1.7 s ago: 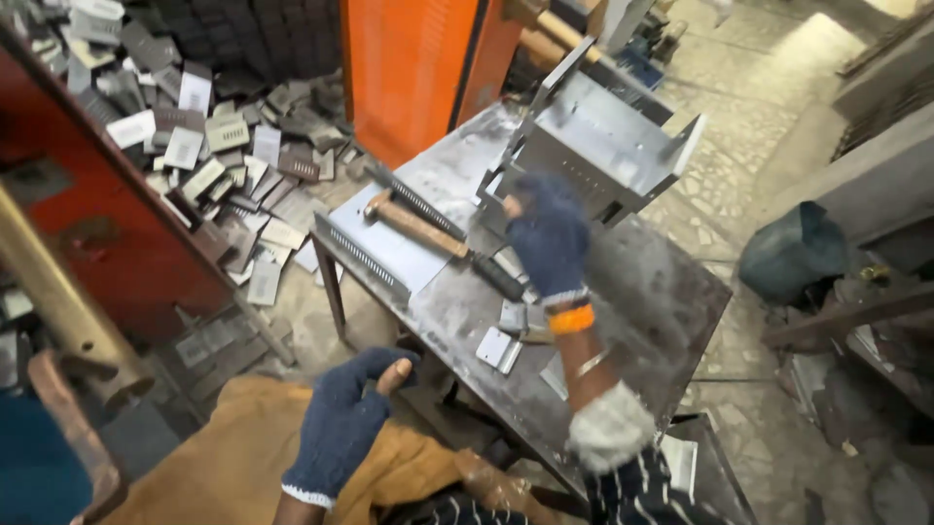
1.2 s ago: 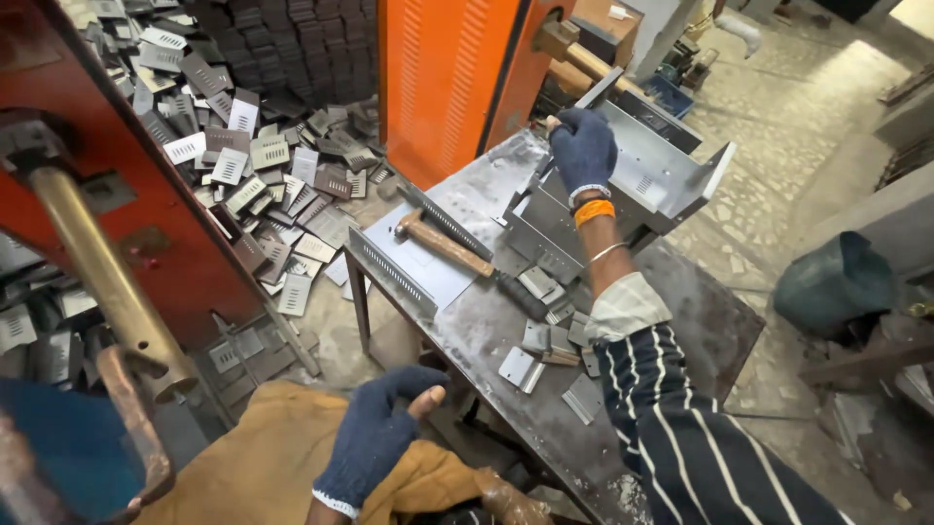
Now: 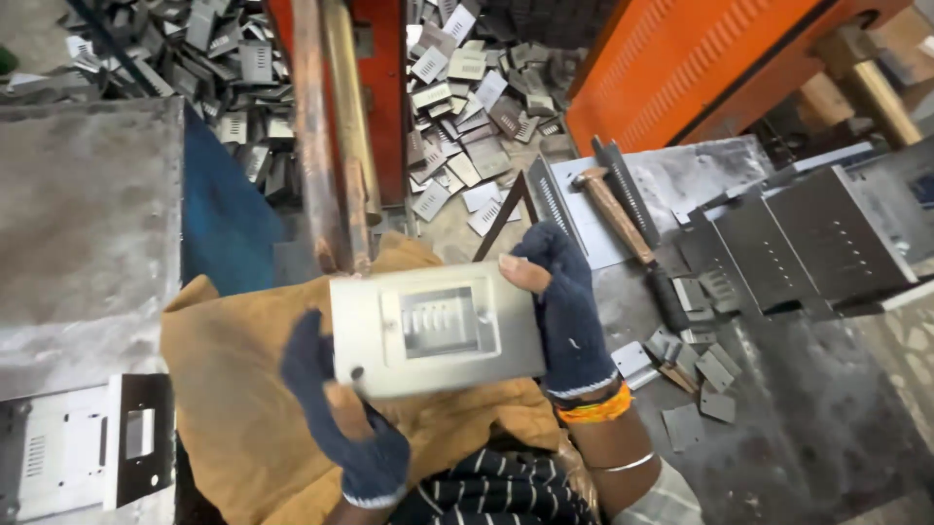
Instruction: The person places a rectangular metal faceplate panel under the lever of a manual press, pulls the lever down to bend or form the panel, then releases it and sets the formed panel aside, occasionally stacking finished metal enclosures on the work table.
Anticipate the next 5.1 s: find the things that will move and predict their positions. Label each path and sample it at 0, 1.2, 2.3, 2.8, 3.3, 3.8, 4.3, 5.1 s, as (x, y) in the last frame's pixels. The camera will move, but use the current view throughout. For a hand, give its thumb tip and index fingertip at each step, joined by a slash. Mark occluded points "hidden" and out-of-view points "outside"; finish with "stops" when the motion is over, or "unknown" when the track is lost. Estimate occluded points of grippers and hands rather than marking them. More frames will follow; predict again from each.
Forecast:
folded metal enclosure with window cutout: (435, 330) (388, 263) (390, 264) (394, 262) (391, 277) (402, 275) (405, 277) (402, 285)
small bent metal bracket: (632, 362) (632, 362) hidden (455, 244) (384, 290) stops
left hand: (338, 381)/(337, 318) (371, 231)/(367, 224) (355, 207)/(361, 229) (310, 194)/(317, 226) (330, 209)/(346, 203) (349, 216)/(353, 198) (343, 218)/(349, 209) (341, 219)/(348, 204)
right hand: (508, 264)/(524, 263) (552, 320)/(554, 310) (601, 308)/(622, 320) (465, 266)/(452, 253) (390, 292)/(372, 286) (396, 317)/(382, 280) (391, 343)/(379, 302) (385, 317)/(371, 297)

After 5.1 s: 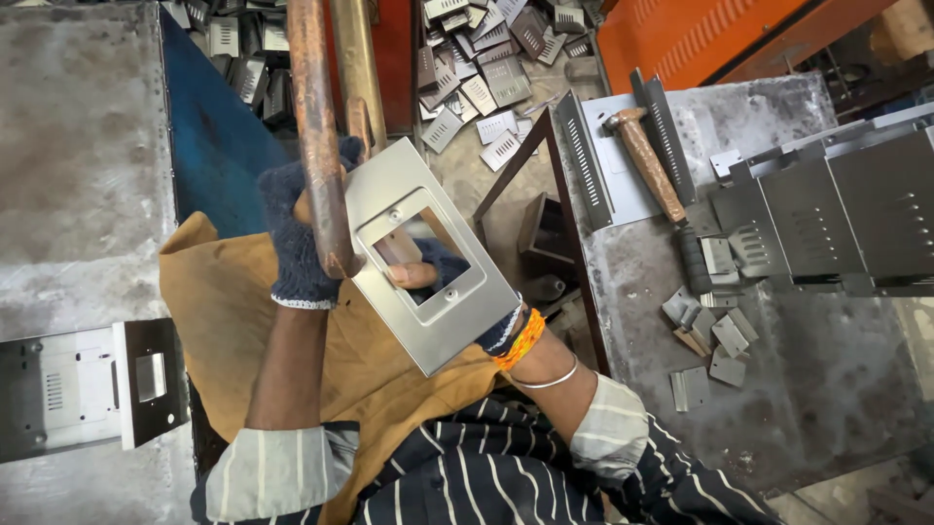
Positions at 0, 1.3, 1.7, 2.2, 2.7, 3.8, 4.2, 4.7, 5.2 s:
folded metal enclosure with window cutout: (420, 258) (429, 252) (427, 253) (430, 257) (428, 234) (372, 201) (384, 204) (398, 217) (453, 299)
small bent metal bracket: (397, 252) (405, 246) (404, 247) (409, 250) (410, 240) (388, 219) (391, 223) (395, 231) (453, 303)
left hand: (347, 168)/(355, 149) (356, 165)/(360, 160) (356, 165)/(362, 145) (354, 171)/(358, 168) (346, 164)/(346, 159) (245, 154)/(260, 197) (253, 166)/(269, 202) (269, 189)/(289, 218) (253, 249)/(311, 237)
right hand: (398, 283)/(383, 258) (400, 264)/(383, 256) (401, 265)/(382, 251) (407, 270)/(399, 258) (466, 246)/(436, 238) (424, 225)/(426, 197) (438, 228)/(436, 198) (457, 241)/(458, 204) (530, 265)/(517, 255)

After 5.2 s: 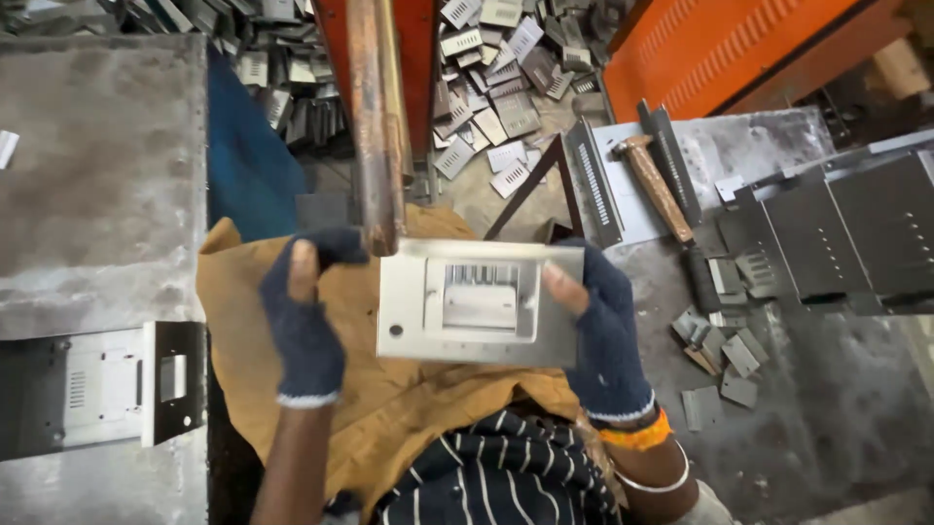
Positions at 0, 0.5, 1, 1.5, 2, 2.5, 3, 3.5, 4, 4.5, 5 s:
folded metal enclosure with window cutout: (479, 303) (392, 382) (32, 384) (118, 386) stops
folded metal enclosure with window cutout: (890, 230) (890, 230) (890, 230) (890, 230) outside (931, 227) (529, 333) (505, 300) (449, 298) (466, 303) (485, 308)
small bent metal bracket: (479, 306) (369, 447) (113, 388) stops
left hand: (301, 250)/(348, 244) (250, 347)/(299, 393) outside/(30, 438) (265, 312)/(265, 309) (630, 326)/(632, 333) (581, 262)/(598, 266) (345, 317)/(402, 310) (332, 295)/(379, 274) (338, 291)/(346, 270) unknown
right hand: (551, 272)/(538, 263) (411, 428)/(417, 416) (379, 364)/(381, 312) (478, 302)/(481, 281) (878, 227)/outside outside/(904, 277) (678, 261)/(600, 267) (563, 279)/(541, 300) (733, 308)/(771, 308) (688, 310)/(716, 318) (685, 334)/(701, 341)

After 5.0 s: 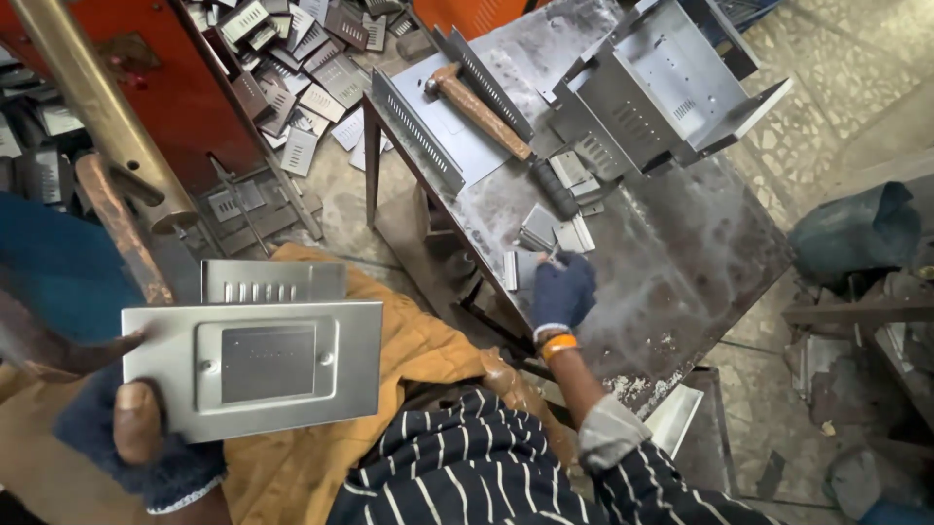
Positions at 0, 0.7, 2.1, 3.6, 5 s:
folded metal enclosure with window cutout: (257, 365) (247, 388) (155, 318) (163, 333) (114, 352)
small bent metal bracket: (517, 270) (465, 236) (193, 305) (173, 324) (173, 326)
left hand: outside/(150, 486) (135, 371)/(161, 385) (63, 254)/(82, 280) (126, 266)/(91, 260) (128, 265)/(118, 261)
right hand: (545, 256)/(563, 256) (461, 248)/(472, 239) (231, 308)/(220, 296) (199, 342)/(187, 323) (221, 355)/(199, 336)

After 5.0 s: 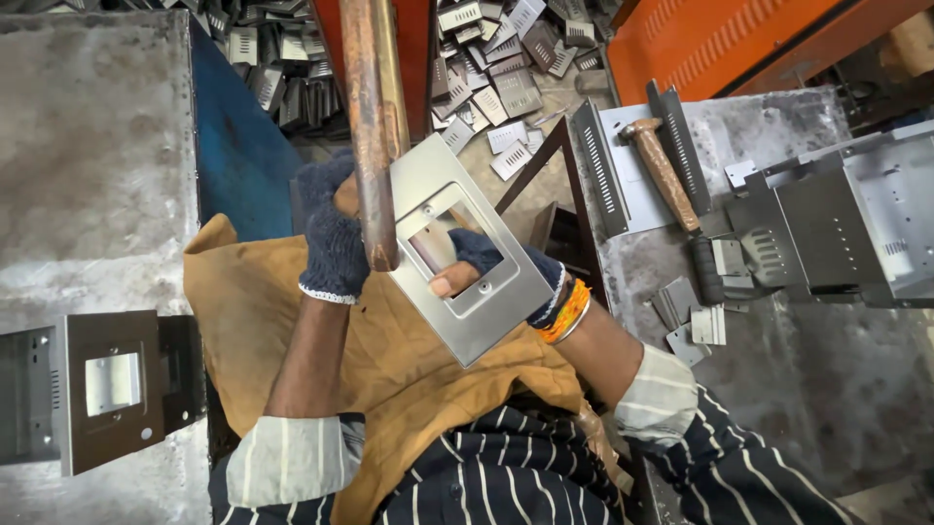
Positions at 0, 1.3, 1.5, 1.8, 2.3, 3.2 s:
folded metal enclosure with window cutout: (452, 249) (416, 218) (409, 217) (408, 207) (413, 211) (433, 228)
small bent metal bracket: (432, 248) (412, 230) (408, 230) (409, 223) (418, 236) (425, 238)
left hand: (394, 188)/(386, 181) (299, 145)/(303, 150) (300, 131)/(317, 161) (289, 134)/(309, 149) (306, 146)/(318, 183) (323, 169)/(343, 204)
right hand: (434, 287)/(412, 265) (410, 230)/(399, 199) (398, 228)/(384, 214) (404, 224)/(388, 201) (410, 227)/(394, 206) (431, 241)/(419, 198)

